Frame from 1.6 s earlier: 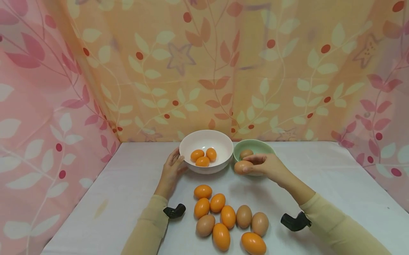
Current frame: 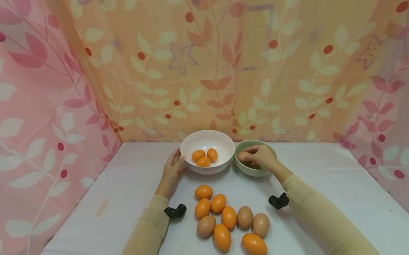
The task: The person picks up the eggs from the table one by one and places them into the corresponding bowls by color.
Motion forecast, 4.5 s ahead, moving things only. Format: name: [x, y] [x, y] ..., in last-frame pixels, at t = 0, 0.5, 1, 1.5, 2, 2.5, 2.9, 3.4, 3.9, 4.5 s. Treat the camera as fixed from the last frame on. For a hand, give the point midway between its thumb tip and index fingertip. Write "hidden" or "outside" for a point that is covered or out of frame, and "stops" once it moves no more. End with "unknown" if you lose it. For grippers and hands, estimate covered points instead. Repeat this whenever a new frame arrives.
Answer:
brown egg: [244, 157] [246, 160] [246, 161] [248, 163] [255, 165] stops
right hand: [243, 155] [242, 159] [243, 159] [246, 159] [252, 163] [253, 181] [253, 190] [250, 200] [246, 207] [245, 212]

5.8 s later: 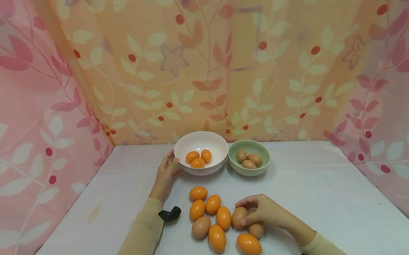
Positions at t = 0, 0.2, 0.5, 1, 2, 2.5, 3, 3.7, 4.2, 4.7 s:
brown egg: [240, 218] [240, 218] [240, 218] [242, 211] [247, 177] [246, 162] [246, 156] [241, 158] stops
right hand: [237, 216] [237, 216] [237, 216] [239, 208] [247, 173] [246, 159] [246, 153] [239, 155] [237, 159] [238, 159]

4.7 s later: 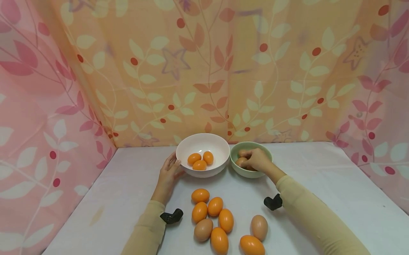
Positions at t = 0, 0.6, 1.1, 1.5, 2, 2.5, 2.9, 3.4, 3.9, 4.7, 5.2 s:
brown egg: [259, 227] [259, 227] [259, 227] [259, 227] [259, 227] [259, 227] [259, 227] [258, 227] [258, 227] [254, 192] [251, 173]
right hand: [239, 161] [241, 160] [247, 161] [255, 182] [258, 201] [262, 213] [261, 219] [258, 224] [257, 225] [251, 189] [248, 169]

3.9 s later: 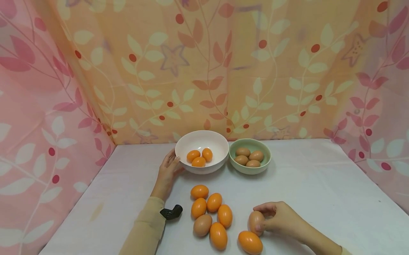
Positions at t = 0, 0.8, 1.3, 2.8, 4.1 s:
brown egg: [256, 222] [253, 188] [249, 169] [239, 151] [237, 154]
right hand: [255, 221] [250, 185] [247, 165] [238, 147] [237, 150]

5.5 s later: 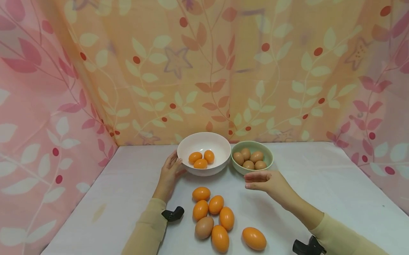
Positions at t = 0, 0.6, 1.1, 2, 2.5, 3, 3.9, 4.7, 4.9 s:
orange egg: [254, 239] [254, 239] [254, 239] [253, 238] [253, 237] [247, 208] [225, 166] [209, 153] [207, 153]
right hand: [244, 181] [250, 208] [254, 221] [253, 235] [252, 237] [246, 207] [224, 163] [208, 152] [206, 151]

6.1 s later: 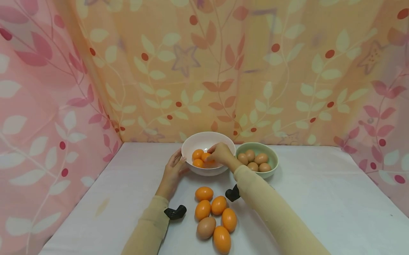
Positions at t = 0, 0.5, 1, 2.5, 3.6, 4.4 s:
orange egg: [229, 220] [229, 220] [229, 220] [229, 220] [229, 219] [229, 209]
right hand: [205, 158] [207, 159] [208, 153] [229, 201] [226, 216] [227, 206]

